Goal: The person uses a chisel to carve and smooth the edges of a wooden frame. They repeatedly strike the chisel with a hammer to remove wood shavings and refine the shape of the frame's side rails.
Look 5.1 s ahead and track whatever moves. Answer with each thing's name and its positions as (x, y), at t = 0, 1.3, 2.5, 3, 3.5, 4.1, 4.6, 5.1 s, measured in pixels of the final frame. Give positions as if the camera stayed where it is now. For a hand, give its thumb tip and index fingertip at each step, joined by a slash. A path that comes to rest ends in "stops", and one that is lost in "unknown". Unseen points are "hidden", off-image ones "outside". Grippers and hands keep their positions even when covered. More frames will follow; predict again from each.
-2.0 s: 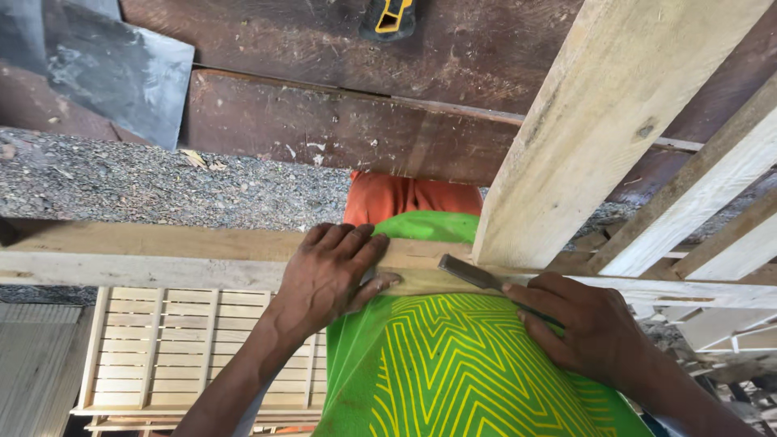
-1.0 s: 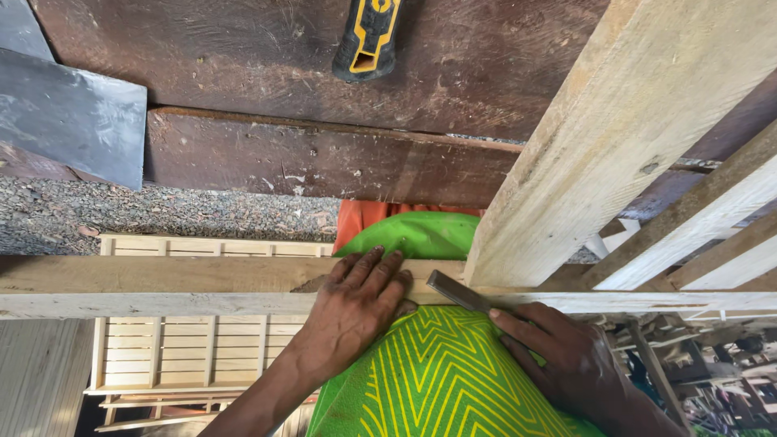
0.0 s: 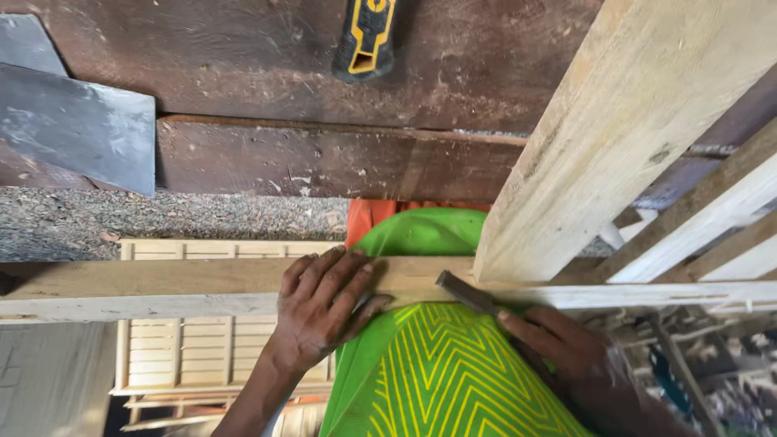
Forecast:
steel chisel with dark green handle: (494, 311) (494, 311) (461, 344) (442, 324) (470, 334) (488, 334) stops
left hand: (387, 302)/(370, 268) (419, 275)/(447, 273) (369, 296)/(364, 275) (334, 309)/(328, 271) (338, 307)/(334, 275) (347, 300)/(340, 270) (346, 299)/(339, 273) (350, 300)/(339, 263)
right hand: (525, 365)/(507, 322) (517, 341)/(502, 317) (477, 402)/(468, 350) (454, 370)/(450, 333) (493, 385)/(481, 348) (509, 376)/(494, 339) (511, 371)/(495, 338) (506, 360)/(488, 325)

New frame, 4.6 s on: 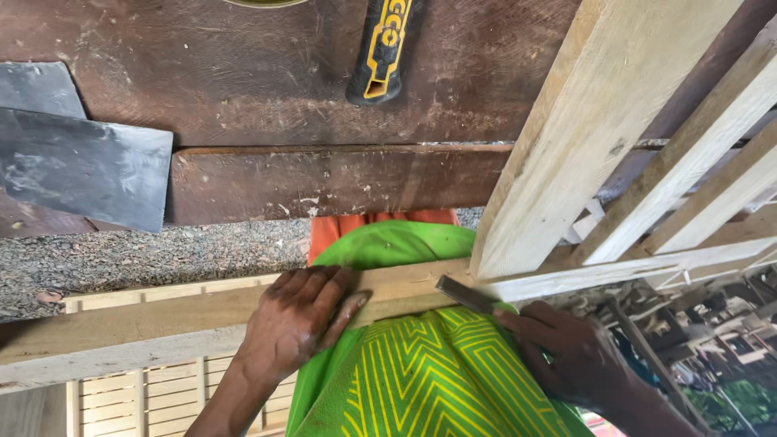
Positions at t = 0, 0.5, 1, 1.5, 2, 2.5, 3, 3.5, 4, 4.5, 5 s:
steel chisel with dark green handle: (492, 307) (489, 305) (482, 300) (479, 299) (481, 293) (464, 297) (475, 301) (498, 306) (539, 213) (579, 120) (591, 75)
left hand: (359, 299)/(347, 275) (363, 298)/(348, 265) (367, 299)/(351, 261) (363, 302)/(349, 267) (363, 299)/(349, 264) (365, 302)/(351, 269) (369, 310)/(362, 284) (428, 319)/(406, 288) (458, 310)/(448, 295) (471, 295)/(461, 290) (373, 329)/(366, 313)
right hand: (518, 336)/(500, 309) (512, 328)/(491, 299) (505, 336)/(490, 298) (501, 332)/(485, 296) (506, 326)/(489, 296) (495, 336)/(479, 306) (502, 350)/(484, 306) (479, 295)/(474, 254) (474, 214)/(478, 184) (463, 180)/(466, 158) (462, 152)/(467, 133)

